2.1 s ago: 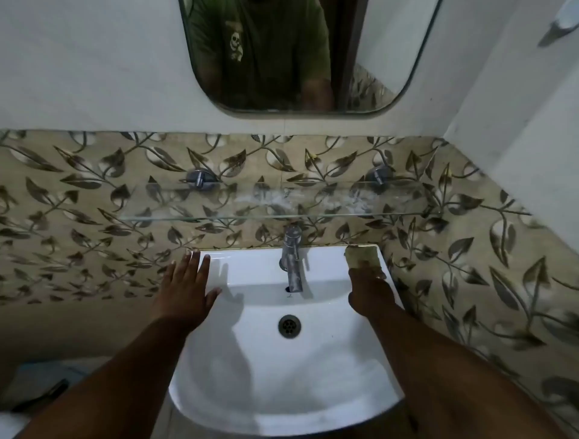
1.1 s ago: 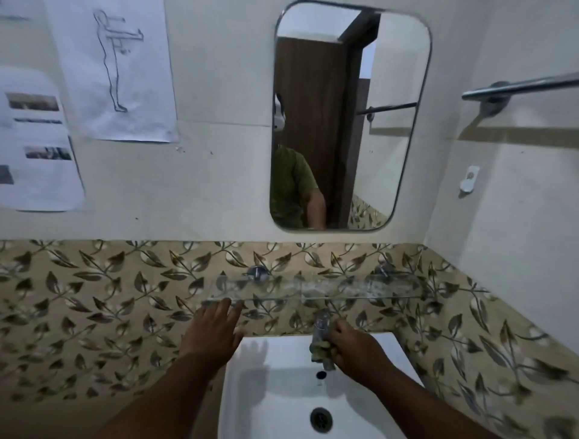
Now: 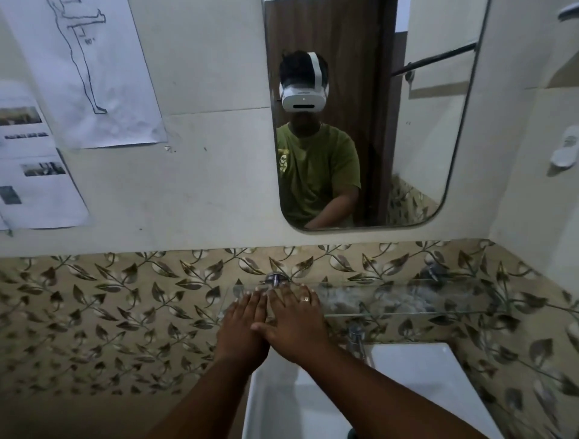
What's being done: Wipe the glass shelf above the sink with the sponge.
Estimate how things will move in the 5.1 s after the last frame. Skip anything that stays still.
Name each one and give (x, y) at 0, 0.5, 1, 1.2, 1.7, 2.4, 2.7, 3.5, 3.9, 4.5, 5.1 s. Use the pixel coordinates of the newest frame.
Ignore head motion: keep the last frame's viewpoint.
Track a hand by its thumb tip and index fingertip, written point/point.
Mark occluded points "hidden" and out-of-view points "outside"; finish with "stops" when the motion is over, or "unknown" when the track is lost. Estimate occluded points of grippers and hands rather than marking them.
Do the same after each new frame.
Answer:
olive-green sponge pad: (295, 291) (286, 301) (304, 295) (316, 285) (344, 281) (366, 296) (379, 284) (403, 286) (414, 291) hidden hidden
left hand: (263, 333)/(259, 304) (266, 354)/(259, 311) (267, 353)/(260, 311) (271, 353)/(262, 313) (272, 347)/(261, 318) (268, 348)/(266, 324) (270, 343)/(264, 324) (272, 343)/(262, 322) (267, 342)/(256, 317) (272, 336)/(263, 313) (273, 340)/(262, 317)
right hand: (252, 322)/(272, 288) (267, 322)/(279, 297) (285, 317)/(296, 294) (293, 304)/(307, 284) (316, 295)/(328, 280) (352, 311)/(357, 287) (355, 294)/(363, 280) (395, 296)/(391, 279) (358, 287)/(390, 275) (393, 283)/(427, 280) (411, 266)/(454, 274)

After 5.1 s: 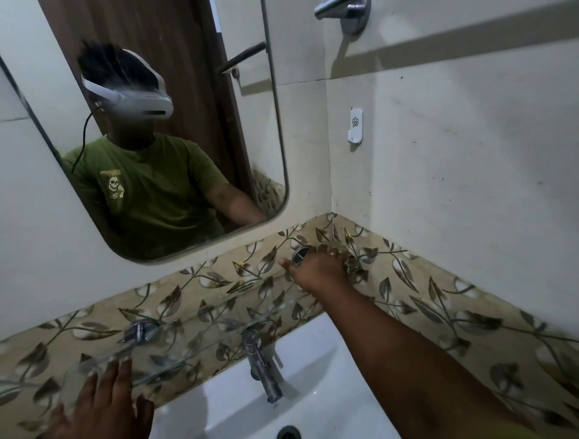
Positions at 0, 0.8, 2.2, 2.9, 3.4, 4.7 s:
olive-green sponge pad: hidden hidden (171, 351) (201, 341) (251, 319) (327, 276)
left hand: (150, 408)/(132, 385) (147, 410)/(129, 380) (146, 402)/(126, 351) (147, 408)/(125, 351) (153, 406)/(128, 356) (154, 407)/(128, 365)
right hand: (279, 258)/(317, 250) (321, 276)/(318, 274) (201, 343)/(166, 354) (248, 311)/(204, 322) (300, 308)/(262, 312) (364, 267)/(338, 279)

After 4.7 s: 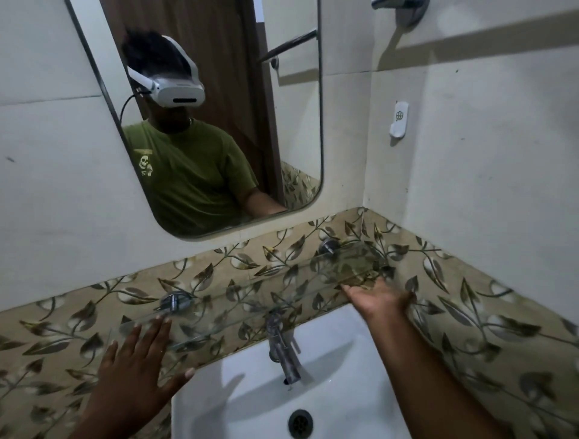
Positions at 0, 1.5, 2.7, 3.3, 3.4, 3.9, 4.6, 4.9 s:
olive-green sponge pad: (354, 270) (344, 268) (227, 360) (208, 317) (213, 309) (239, 290) (261, 288) (298, 269)
left hand: (187, 371)/(164, 331) (192, 366)/(167, 327) (174, 369)/(162, 318) (196, 373)/(159, 315) (193, 374)/(159, 315) (192, 375)/(163, 318) (192, 378)/(166, 326) (192, 378)/(167, 327)
right hand: (393, 264)/(364, 274) (373, 272)/(342, 273) (257, 327)/(218, 346) (189, 344)/(190, 322) (204, 335)/(211, 310) (222, 328)/(226, 288) (262, 333)/(249, 295) (295, 290)/(290, 263)

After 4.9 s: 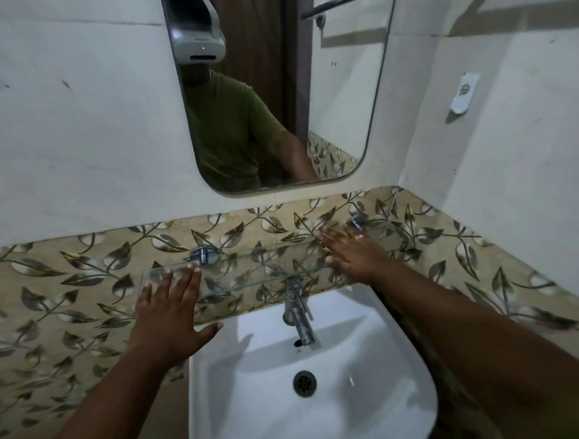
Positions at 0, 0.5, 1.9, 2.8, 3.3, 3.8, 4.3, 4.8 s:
olive-green sponge pad: (329, 237) (350, 230) (341, 243) hidden hidden hidden hidden hidden
left hand: (219, 325)/(196, 276) (217, 325)/(196, 275) (216, 323)/(195, 275) (194, 349)/(186, 297) (173, 352)/(166, 303) (179, 352)/(164, 303) (177, 358)/(175, 306) (174, 360)/(180, 317)
right hand: (326, 256)/(319, 232) (339, 252)/(338, 228) (302, 267)/(329, 242) (258, 267)/(259, 252) (195, 283)/(189, 270) (169, 278)/(171, 266) (149, 286)/(141, 274) (153, 297)/(133, 296)

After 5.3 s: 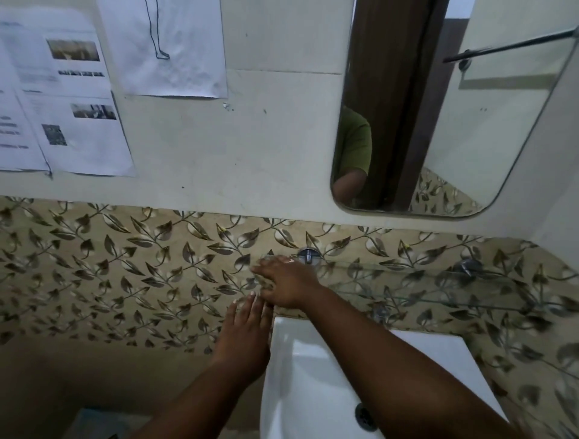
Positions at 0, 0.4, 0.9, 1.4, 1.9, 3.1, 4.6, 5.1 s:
olive-green sponge pad: hidden hidden hidden hidden hidden (347, 345) (450, 300) (482, 325)
left hand: (270, 334)/(267, 294) (276, 318)/(277, 276) (296, 314)/(295, 277) (306, 318)/(294, 283) (308, 322)/(296, 284) (310, 320)/(297, 284) (314, 326)/(295, 286) (314, 324)/(293, 284)
right hand: (259, 289)/(252, 267) (297, 287)/(289, 265) (330, 275)/(325, 263) (360, 273)/(358, 273) (396, 278)/(392, 279) (368, 335)/(341, 325) (494, 302)/(460, 307) (516, 319)/(480, 300)

